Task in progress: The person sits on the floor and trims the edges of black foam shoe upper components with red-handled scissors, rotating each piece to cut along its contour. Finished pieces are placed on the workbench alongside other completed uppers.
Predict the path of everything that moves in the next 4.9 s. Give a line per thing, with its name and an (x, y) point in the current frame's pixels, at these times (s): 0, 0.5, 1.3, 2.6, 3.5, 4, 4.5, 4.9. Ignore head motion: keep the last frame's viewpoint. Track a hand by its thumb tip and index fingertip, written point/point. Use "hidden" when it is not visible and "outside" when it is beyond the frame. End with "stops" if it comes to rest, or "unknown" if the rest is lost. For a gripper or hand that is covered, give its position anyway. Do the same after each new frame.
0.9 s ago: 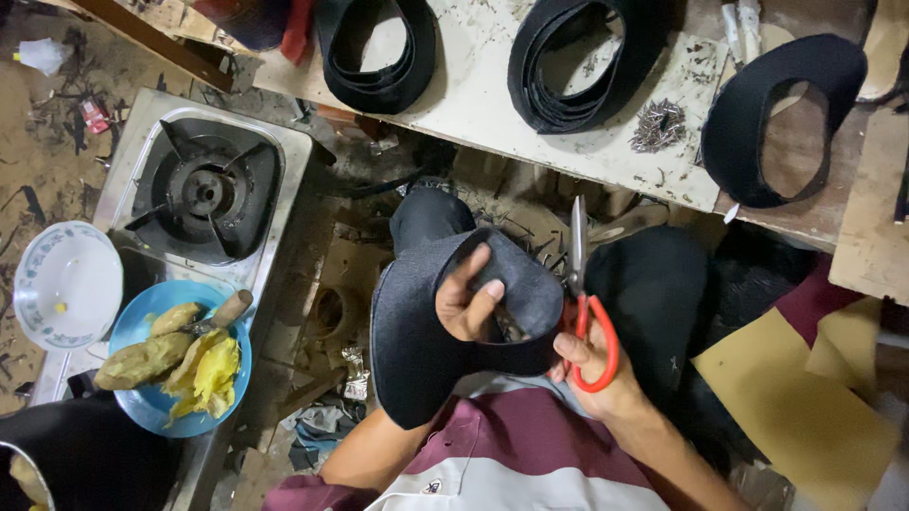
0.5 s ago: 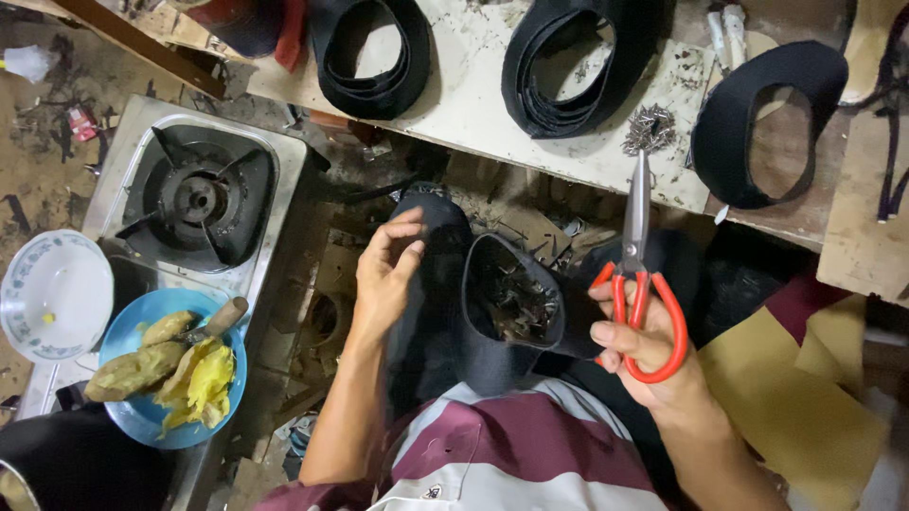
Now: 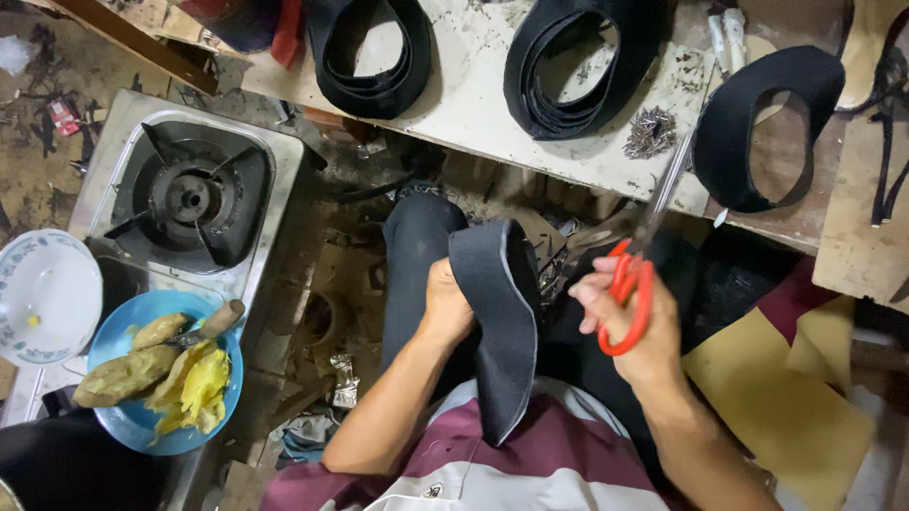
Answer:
red-handled scissors: (638, 253) (571, 281) (591, 307) (576, 318) (566, 314) (577, 286) (576, 319) (589, 328)
black foam shoe upper: (500, 319) (530, 329) (508, 318) (480, 340) (477, 335) (496, 331) (458, 280) (495, 265)
left hand: (500, 270)/(504, 263) (510, 284)/(515, 258) (491, 290)/(487, 244) (506, 300)/(505, 271) (504, 301)/(494, 285) (517, 298)/(513, 271) (498, 283)/(487, 253) (494, 277)/(462, 223)
right hand: (587, 294)/(596, 266) (555, 337)/(563, 302) (568, 343)/(585, 303) (572, 353)/(593, 322) (561, 347)/(581, 322) (552, 328)/(566, 314) (566, 364)/(588, 321) (581, 374)/(604, 333)

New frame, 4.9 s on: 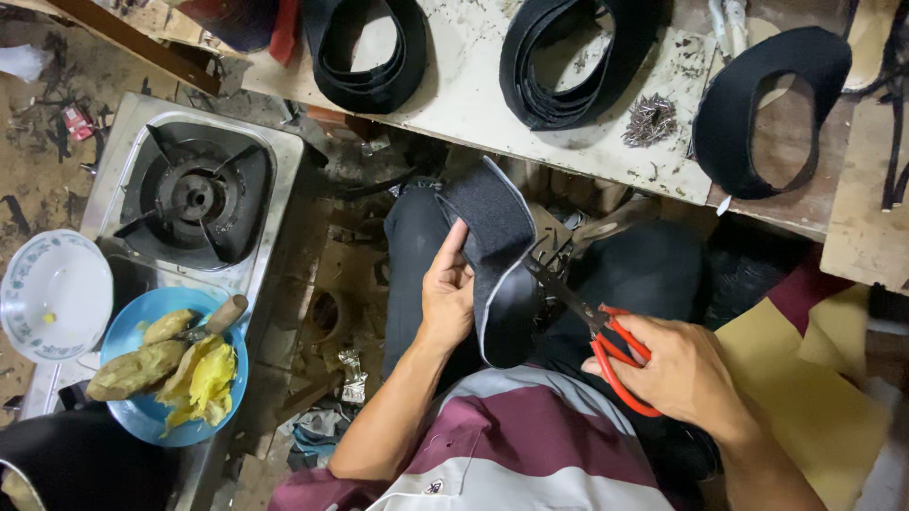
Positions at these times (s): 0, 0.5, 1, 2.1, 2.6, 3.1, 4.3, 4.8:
red-handled scissors: (591, 319) (602, 317) (592, 315) (549, 314) (570, 301) (659, 258) (666, 278) (620, 285)
black foam shoe upper: (497, 258) (465, 234) (457, 254) (503, 262) (489, 259) (566, 239) (566, 269) (370, 17)
left hand: (495, 270)/(464, 217) (481, 280)/(478, 216) (490, 263)/(473, 202) (502, 282)/(468, 219) (501, 286)/(473, 231) (516, 293)/(538, 281) (500, 330)/(510, 319) (386, 131)/(386, 100)
right hand: (583, 366)/(606, 325) (615, 370)/(631, 311) (598, 371)/(617, 313) (544, 340)/(562, 310) (554, 334)/(567, 311) (592, 296)/(620, 270) (602, 316)/(619, 287) (576, 322)/(589, 301)

